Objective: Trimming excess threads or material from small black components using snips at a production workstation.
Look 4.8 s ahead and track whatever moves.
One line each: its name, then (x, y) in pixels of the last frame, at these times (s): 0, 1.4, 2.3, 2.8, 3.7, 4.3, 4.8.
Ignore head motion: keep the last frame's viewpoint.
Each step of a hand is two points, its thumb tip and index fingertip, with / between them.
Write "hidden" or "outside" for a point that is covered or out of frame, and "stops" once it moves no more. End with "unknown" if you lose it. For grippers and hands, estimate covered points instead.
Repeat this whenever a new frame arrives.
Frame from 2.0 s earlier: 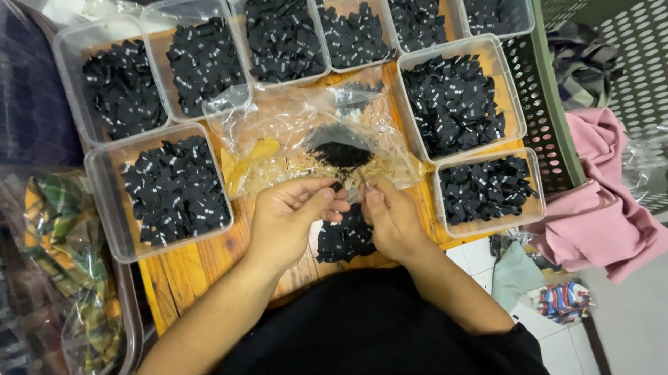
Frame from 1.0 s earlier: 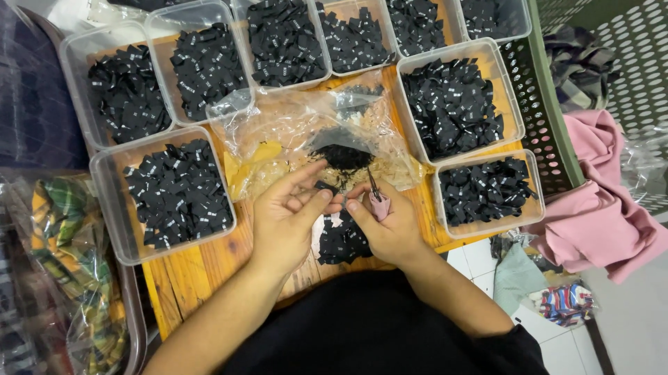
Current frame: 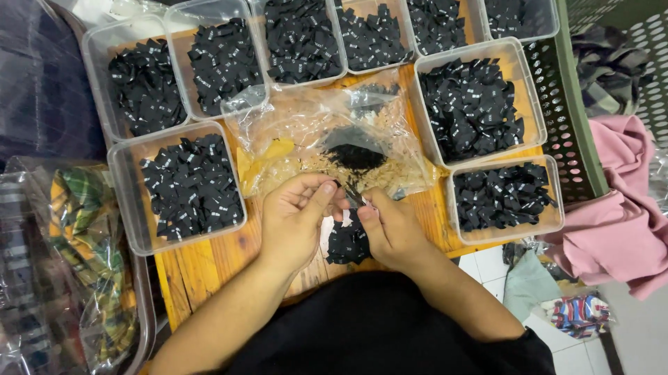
pink-handled thread snips: (361, 200) (355, 200) (353, 197) (370, 190) (387, 199) (386, 201) (384, 208)
small black fabric label: (338, 184) (344, 191) (344, 189) (335, 185) (242, 176) hidden hidden
left hand: (330, 183)/(335, 178) (336, 192)/(339, 187) (335, 188)/(339, 186) (324, 183)/(337, 177) (243, 187)/(243, 173) (323, 231)/(332, 227) (336, 229)/(335, 227)
right hand: (366, 206)/(361, 210) (360, 202)/(354, 213) (361, 199)/(360, 216) (388, 184)/(370, 208) (375, 201)/(375, 193) (373, 204)/(372, 193) (370, 210)/(370, 198)

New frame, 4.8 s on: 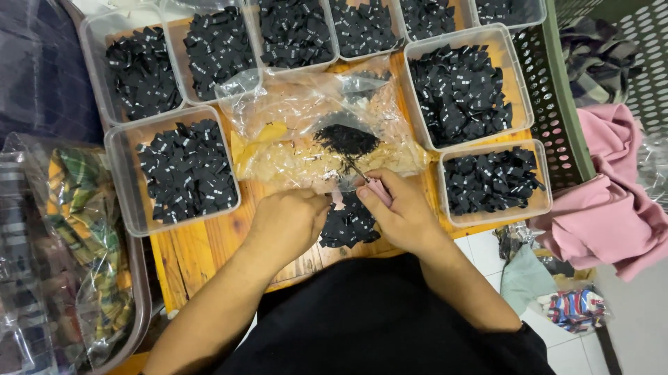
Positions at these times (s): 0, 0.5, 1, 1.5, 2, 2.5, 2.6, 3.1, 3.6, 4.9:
pink-handled thread snips: (373, 185) (379, 178) (377, 175) (368, 176) (355, 184) (354, 185) (354, 185) (351, 183) (349, 180) (362, 172)
small black fabric label: hidden (330, 180) (344, 177) (338, 171) (337, 172) (341, 175) (342, 175) (341, 174) (339, 171) (332, 167)
left hand: (327, 209)/(326, 208) (315, 179)/(321, 176) (336, 176)/(338, 155) (332, 174)/(334, 167) (328, 173)/(333, 168) (330, 174)/(334, 171) (330, 176)/(334, 171) (331, 174)/(334, 171) (330, 171)/(334, 169) (328, 172)/(329, 155)
right hand: (358, 187)/(359, 176) (357, 187)/(355, 175) (354, 179)/(356, 176) (380, 175)/(358, 187) (360, 188)/(355, 191) (358, 186)/(355, 196) (359, 185)/(354, 198) (358, 184)/(355, 196) (356, 183)/(355, 199) (375, 175)/(362, 196)

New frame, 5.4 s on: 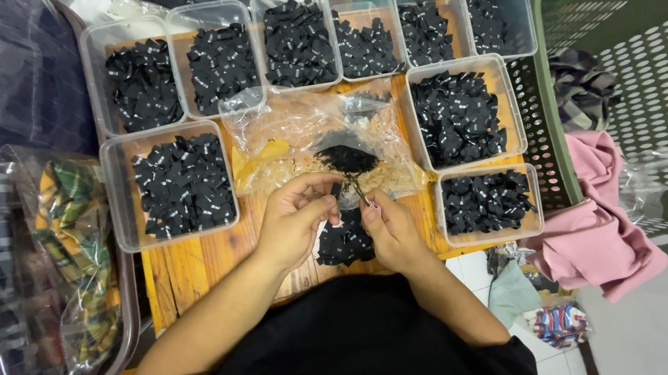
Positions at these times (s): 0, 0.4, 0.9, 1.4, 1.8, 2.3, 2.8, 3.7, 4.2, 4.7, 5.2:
pink-handled thread snips: (365, 199) (368, 204) (375, 208) (370, 207) (357, 209) (354, 216) (355, 215) (383, 203) (384, 209) (382, 212) (383, 219)
small black fabric label: (336, 191) (331, 198) (333, 201) (329, 192) (325, 188) (339, 203) (341, 207) hidden hidden hidden hidden
left hand: (335, 198)/(338, 175) (334, 202)/(336, 189) (332, 201)/(340, 196) (323, 189)/(319, 181) (324, 196)/(316, 188) (330, 203)/(318, 181) (336, 207)/(324, 188) (231, 191)/(233, 187) (324, 234)/(327, 233) (328, 238)/(327, 239) (333, 241)/(335, 234)
right hand: (371, 203)/(361, 218) (377, 209)/(364, 223) (383, 215)/(365, 227) (377, 211)/(361, 221) (361, 216)/(348, 223) (353, 222)/(353, 223) (354, 221)/(354, 220) (390, 209)/(377, 220) (389, 215)/(378, 222) (385, 217)/(375, 219) (368, 220)/(366, 217)

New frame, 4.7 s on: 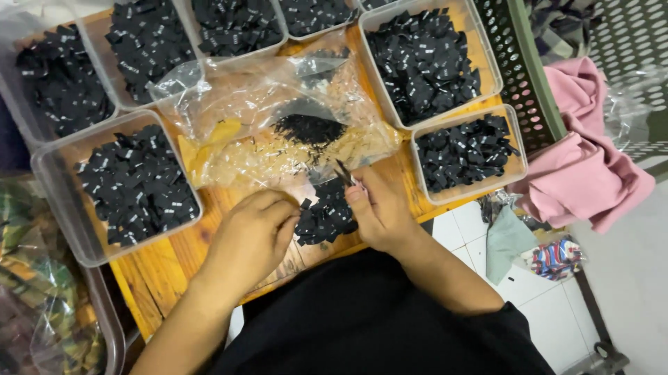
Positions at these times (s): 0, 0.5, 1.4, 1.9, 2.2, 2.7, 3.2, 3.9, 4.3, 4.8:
pink-handled thread snips: (350, 180) (352, 188) (352, 175) (325, 185) (320, 185) (318, 182) (315, 179) (319, 170) stops
small black fabric label: (306, 204) (310, 195) (317, 177) (306, 173) (300, 173) (298, 170) (299, 167) (297, 160) (302, 163) (303, 166)
left hand: (298, 217)/(297, 218) (298, 221)/(300, 213) (309, 181)/(313, 171) (297, 174)/(299, 169) (292, 174)/(296, 170) (289, 172)/(293, 168) (292, 171)/(292, 168) (291, 162)/(295, 162) (296, 164)/(298, 158) (299, 167)/(299, 161)
right hand: (353, 186)/(345, 189) (335, 192)/(333, 189) (330, 175)/(330, 169) (331, 189)/(324, 199) (322, 187)/(320, 194) (319, 184)/(317, 191) (324, 181)/(318, 192) (332, 171)/(324, 187) (333, 174)/(325, 189) (328, 175)/(321, 190)

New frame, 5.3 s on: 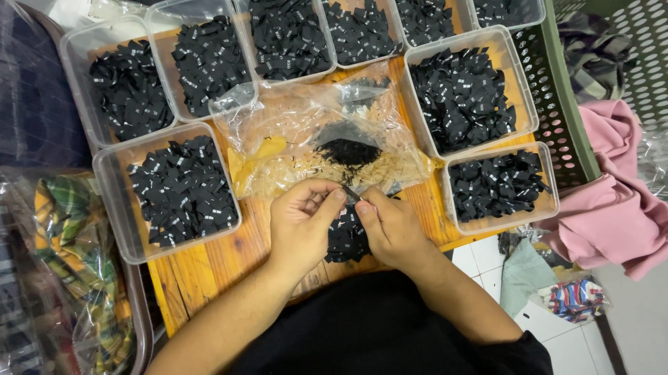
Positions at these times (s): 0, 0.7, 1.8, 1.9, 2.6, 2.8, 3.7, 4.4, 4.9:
pink-handled thread snips: (355, 197) (356, 198) (374, 187) (379, 188) (401, 194) (401, 195) (385, 210) (384, 207) (371, 202)
small black fabric label: (345, 189) (348, 192) (309, 188) (276, 193) hidden hidden hidden hidden hidden
small black fabric label: hidden hidden hidden hidden hidden hidden (338, 217) (355, 210) (346, 198)
left hand: (342, 191)/(344, 187) (344, 194)/(344, 188) (307, 200)/(308, 181) (270, 197)/(272, 182) (272, 217)/(281, 218) (325, 244)/(333, 237) (324, 215)/(330, 206) (356, 215)/(361, 203) (339, 202)/(344, 186)
right hand: (365, 200)/(360, 212) (364, 199)/(358, 210) (384, 189)/(372, 202) (385, 193)/(376, 194) (411, 196)/(389, 200) (410, 199)/(389, 202) (362, 223)/(361, 206) (359, 211)/(360, 208) (378, 205)/(362, 222)

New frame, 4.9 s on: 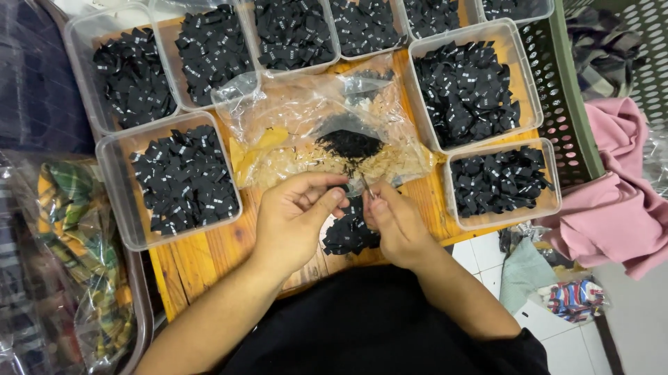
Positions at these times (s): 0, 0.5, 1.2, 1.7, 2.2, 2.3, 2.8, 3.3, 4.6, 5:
pink-handled thread snips: (371, 194) (358, 201) (356, 200) (353, 199) (351, 196) (351, 194) (364, 190) (366, 189) (383, 190) (382, 196)
small black fabric label: (345, 189) (344, 190) (346, 192) (345, 191) (343, 190) (344, 189) (336, 180) (331, 180) (348, 192) (349, 192)
left hand: (339, 192)/(344, 176) (337, 192)/(342, 186) (339, 193)/(342, 189) (338, 194)/(341, 190) (333, 192)/(336, 188) (332, 191)/(336, 187) (331, 183)/(333, 169) (327, 181)/(324, 167) (340, 190)/(343, 178) (347, 193)/(348, 179)
right hand: (377, 196)/(362, 213) (364, 201)/(356, 212) (366, 200)/(359, 214) (364, 201)/(361, 216) (361, 200)/(360, 217) (363, 195)/(361, 215) (373, 192)/(364, 210) (381, 190)/(366, 212) (355, 192)/(355, 184) (352, 194)/(354, 190)

